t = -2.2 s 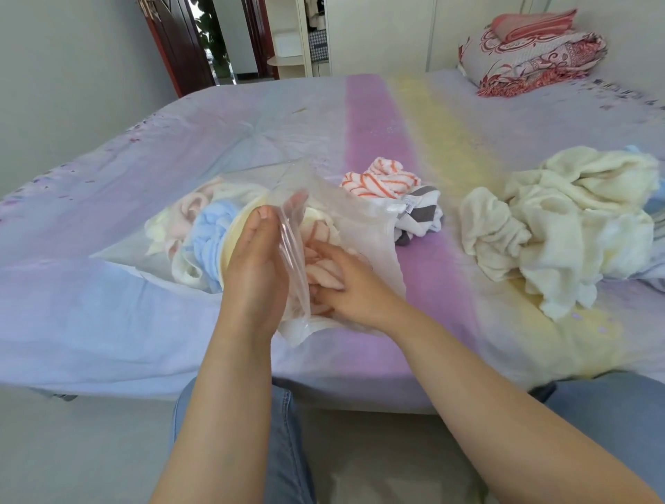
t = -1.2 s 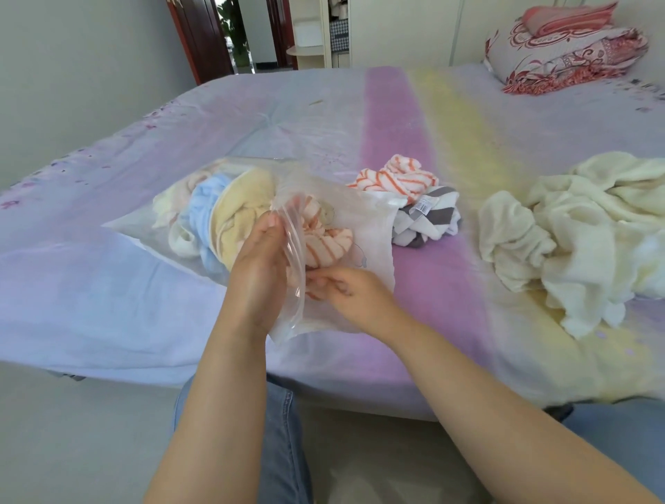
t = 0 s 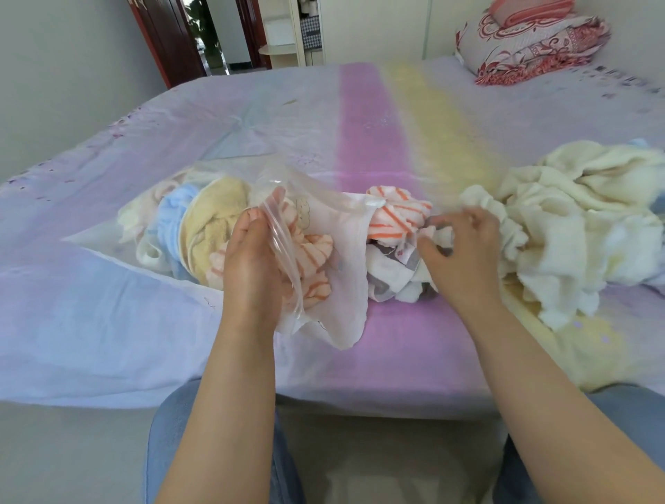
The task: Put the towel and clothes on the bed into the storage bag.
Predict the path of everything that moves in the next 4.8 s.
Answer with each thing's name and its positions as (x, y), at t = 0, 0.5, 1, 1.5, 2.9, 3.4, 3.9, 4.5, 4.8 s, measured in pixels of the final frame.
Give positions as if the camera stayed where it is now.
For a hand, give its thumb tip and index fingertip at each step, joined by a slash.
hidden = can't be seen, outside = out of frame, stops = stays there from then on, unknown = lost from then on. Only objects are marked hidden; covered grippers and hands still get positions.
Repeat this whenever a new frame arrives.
translucent zip storage bag: (239, 241) (233, 246) (232, 246) (225, 249) (235, 253) (225, 251) (220, 259) (219, 254) (219, 260)
white orange-striped towel: (395, 215) (392, 227) (425, 235) (302, 271) (293, 270) stops
towel with wide gray stripes: (405, 270) (400, 292) (400, 292) (400, 292) (405, 262) (433, 269) (306, 330) (282, 273) (275, 275)
left hand: (263, 211)/(283, 188) (263, 222)/(284, 205) (247, 220)/(272, 201) (242, 225)/(264, 231) (243, 231)/(257, 240) (236, 225)/(247, 226) (267, 243)/(271, 269) (264, 246)/(265, 275) (228, 240)/(240, 263)
right hand: (421, 237)/(429, 219) (382, 253)/(385, 226) (436, 243)/(442, 199) (285, 299)/(271, 267) (392, 282)/(405, 261) (458, 278)/(497, 261) (291, 388)/(299, 313) (256, 292)/(260, 268) (258, 312)/(251, 281)

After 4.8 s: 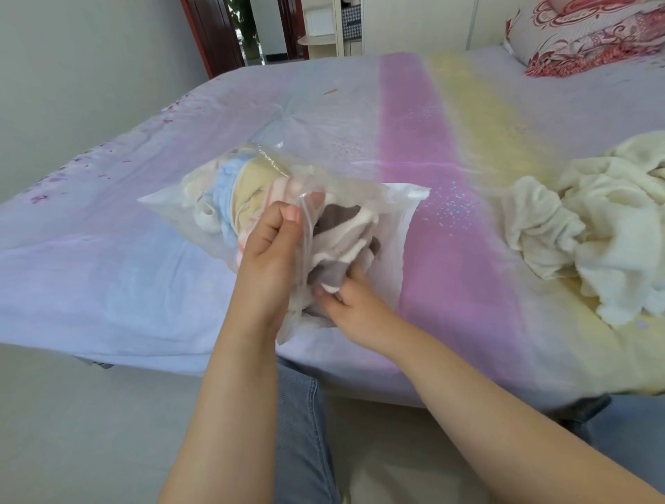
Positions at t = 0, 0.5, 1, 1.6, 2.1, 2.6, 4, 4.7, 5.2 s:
translucent zip storage bag: (291, 229) (284, 226) (298, 233) (206, 266) (138, 347) (278, 412) (446, 471) (476, 474) (486, 456)
white orange-striped towel: (268, 208) hidden hidden hidden hidden hidden (430, 502) (464, 489) (482, 502)
towel with wide gray stripes: (341, 247) (313, 229) (342, 261) (185, 300) (204, 335) (272, 445) outside outside outside
left hand: (299, 210)/(311, 232) (262, 190)/(277, 207) (309, 208)/(328, 213) (221, 232)/(250, 222) (154, 296)/(182, 266) (192, 308)/(214, 348) (358, 390)/(337, 441) (398, 384)/(374, 404) (370, 345)/(364, 363)
right hand: (313, 285)/(306, 257) (297, 245)/(288, 225) (379, 293)/(425, 261) (241, 231)/(243, 251) (254, 221)/(242, 233) (252, 244)/(260, 243) (546, 405)/(490, 331) (617, 444)/(601, 428) (653, 380)/(619, 359)

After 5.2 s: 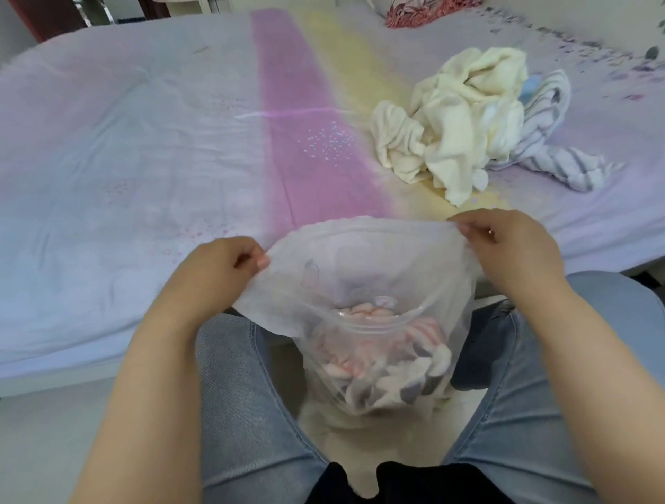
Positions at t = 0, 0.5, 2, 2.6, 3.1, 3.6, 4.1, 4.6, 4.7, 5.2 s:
translucent zip storage bag: (374, 312) (401, 334) (382, 338) (384, 341) (384, 343) (380, 339) (379, 342) (381, 346) (380, 343) (383, 335)
white orange-striped towel: (369, 335) (392, 333) (380, 345) (380, 345) hidden hidden hidden hidden hidden hidden
towel with wide gray stripes: (397, 379) (409, 384) (391, 391) (391, 391) (391, 391) (391, 391) (391, 391) (391, 391) (391, 391) hidden
small off-white towel: (454, 151) (454, 151) (419, 177) (437, 181) (378, 345) (378, 345) (378, 345) hidden hidden hidden
small cream towel: (399, 140) (399, 140) (361, 178) (363, 184) (363, 184) (366, 198) (394, 212) (389, 263) (389, 265) (372, 337)
left hand: (267, 255)/(265, 271) (349, 327)/(353, 290) (314, 297)/(318, 298) (315, 301)/(321, 302) (315, 299)/(320, 297) (316, 293)/(322, 293) (316, 297)/(322, 296) (318, 300)/(324, 298) (318, 301)/(324, 298) (321, 306)/(327, 305)
right hand: (469, 219)/(451, 214) (476, 257)/(469, 264) (354, 226)/(358, 209) (456, 165)/(473, 156) (353, 265)/(367, 277) (338, 208)/(353, 160) (379, 220)/(386, 191) (393, 242)/(396, 205) (404, 262)/(399, 221) (363, 341)/(348, 339)

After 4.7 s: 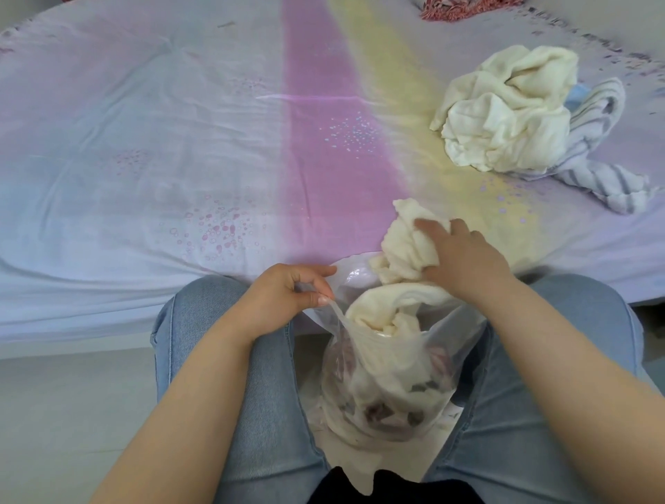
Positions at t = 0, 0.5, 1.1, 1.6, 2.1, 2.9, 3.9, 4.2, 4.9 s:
translucent zip storage bag: (390, 353) (394, 346) (398, 344) (396, 337) (407, 342) (413, 338) (406, 345) stops
small cream towel: (405, 270) (381, 346) (388, 344) (386, 342) (414, 343) (423, 338) (423, 338) (423, 338) hidden
ivory towel: (502, 135) (502, 135) (502, 135) (502, 135) (502, 135) (464, 154) (424, 250) (428, 255) (387, 335)
left hand: (327, 300)/(335, 299) (330, 307)/(337, 307) (336, 302)/(343, 298) (323, 305)/(324, 265) (340, 274)/(337, 279) (358, 252)/(356, 260) (348, 252)/(347, 259) (347, 253)/(346, 260) (356, 260)/(355, 264)
right hand: (422, 268)/(420, 223) (371, 348)/(354, 344) (464, 269)/(483, 253) (459, 266)/(470, 284) (482, 267)/(493, 276) (444, 202)/(454, 200) (424, 192)/(449, 149) (434, 232)/(455, 235) (393, 373)/(391, 350)

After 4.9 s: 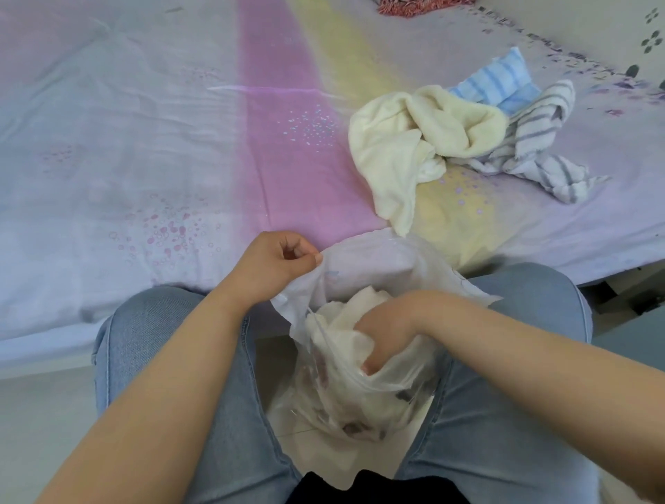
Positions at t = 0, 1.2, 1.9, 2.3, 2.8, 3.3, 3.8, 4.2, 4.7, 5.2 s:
translucent zip storage bag: (372, 338) (357, 349) (361, 355) (364, 356) (363, 360) (354, 355) (353, 352) (356, 347) (349, 344) (359, 344)
large cream towel: (416, 140) (399, 180) (378, 235) (363, 224) (347, 245) (349, 272) (357, 279) (383, 258) (348, 314) (356, 359)
left hand: (318, 258)/(317, 263) (303, 250)/(304, 259) (302, 251)/(304, 257) (300, 250)/(302, 257) (301, 254)/(301, 257) (287, 258)/(295, 261) (306, 255)/(307, 261) (305, 254)/(306, 260) (307, 254)/(306, 260) (323, 280)/(321, 283)
right hand: (360, 372)/(359, 348) (355, 225)/(357, 235) (448, 167)/(463, 173) (374, 189)/(366, 190) (332, 224)/(339, 168) (344, 292)/(333, 285) (360, 241)/(369, 205) (400, 180)/(403, 187) (353, 292)/(357, 296) (366, 372)/(343, 360)

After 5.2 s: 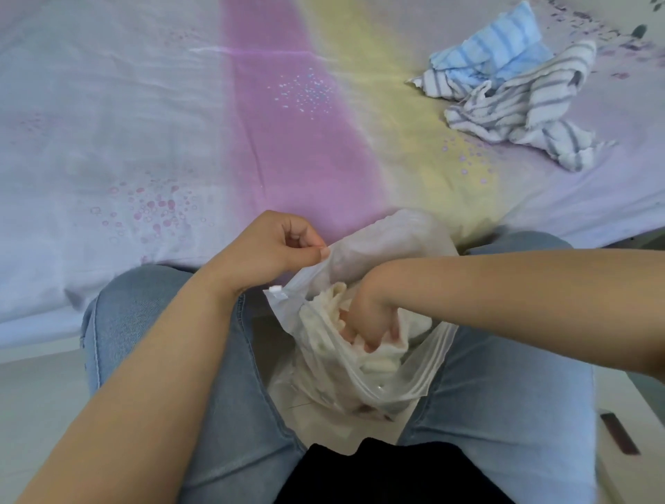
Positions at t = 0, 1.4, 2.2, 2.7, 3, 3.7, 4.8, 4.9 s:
large cream towel: (359, 333) (371, 308) stops
towel with thin gray stripes: (530, 109) (530, 109) (530, 109) (506, 114) (471, 136) (395, 159) (356, 294) (353, 298)
left hand: (324, 253)/(323, 256) (315, 234)/(295, 251) (306, 218)/(307, 233) (307, 221)/(299, 244) (306, 222)/(295, 246) (301, 223)/(294, 239) (306, 226)/(292, 242) (308, 228)/(288, 243)
right hand: (368, 345)/(344, 335) (418, 234)/(423, 207) (427, 175)/(421, 176) (451, 134)/(445, 127) (376, 182)/(384, 131) (374, 150)/(375, 155) (371, 316)/(335, 272) (375, 327)/(333, 285)

